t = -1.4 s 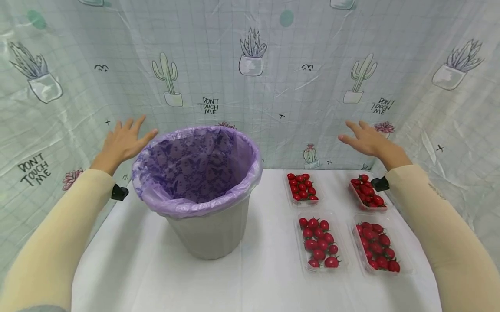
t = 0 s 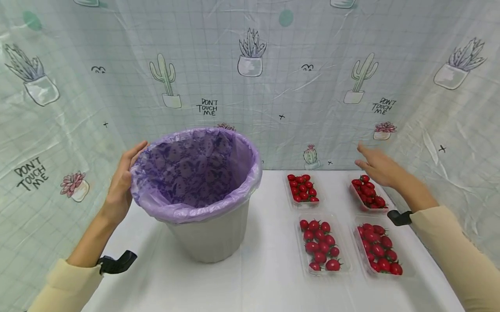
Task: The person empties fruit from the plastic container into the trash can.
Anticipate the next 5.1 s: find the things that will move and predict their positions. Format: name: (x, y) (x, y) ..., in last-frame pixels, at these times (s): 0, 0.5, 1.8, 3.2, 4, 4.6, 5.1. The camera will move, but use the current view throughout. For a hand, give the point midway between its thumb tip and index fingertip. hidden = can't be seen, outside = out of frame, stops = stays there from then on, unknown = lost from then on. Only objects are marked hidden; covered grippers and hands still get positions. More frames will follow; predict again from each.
clear plastic container: (368, 195) (368, 195) (368, 195) hidden (366, 192) (362, 176) (347, 165)
bunch of red cherry tomatoes: (368, 192) (368, 192) (368, 192) hidden (365, 188) (362, 174) (346, 163)
left hand: (134, 156) (138, 177) (138, 188) stops
right hand: (356, 152) (360, 163) (375, 179) unknown

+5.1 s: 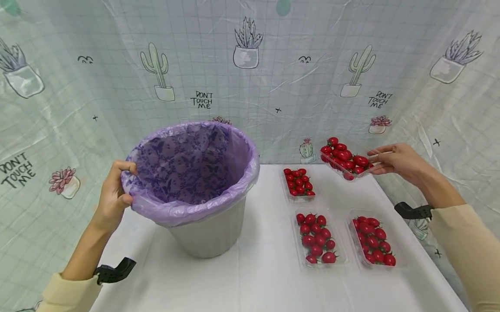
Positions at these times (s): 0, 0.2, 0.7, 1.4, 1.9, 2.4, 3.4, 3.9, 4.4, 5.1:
clear plastic container: (345, 159) (337, 156) (318, 145) (283, 129) (258, 122) (239, 120) (223, 120) (220, 119) stops
bunch of red cherry tomatoes: (344, 158) (336, 155) (317, 146) (282, 132) (258, 126) (240, 123) (225, 124) (222, 122) stops
right hand: (370, 153) (364, 149) (344, 136) (308, 116) (284, 110) (268, 108) (249, 110) (248, 107) stops

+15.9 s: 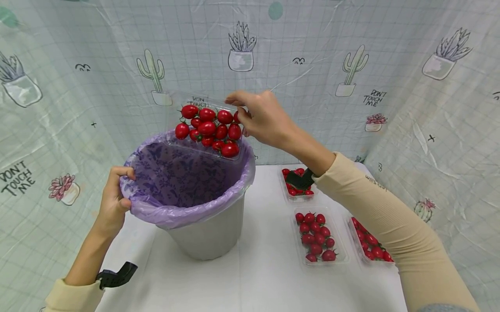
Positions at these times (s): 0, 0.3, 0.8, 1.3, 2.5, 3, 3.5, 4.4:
bunch of red cherry tomatoes: (209, 130) (209, 130) (209, 134) (210, 136) (218, 142) (221, 139) stops

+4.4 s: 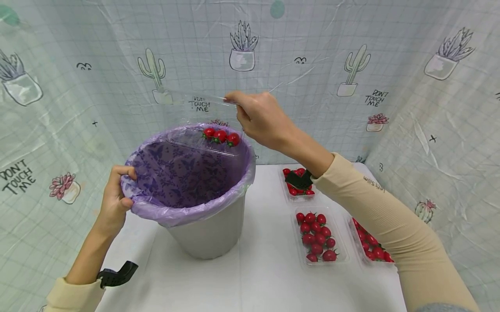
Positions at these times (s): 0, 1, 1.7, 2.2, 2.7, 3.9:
clear plastic container: (202, 123) (200, 122) (200, 120) (211, 111) (234, 100) (306, 106)
right hand: (229, 102) (229, 101) (229, 100) (241, 98) (264, 94) (333, 102)

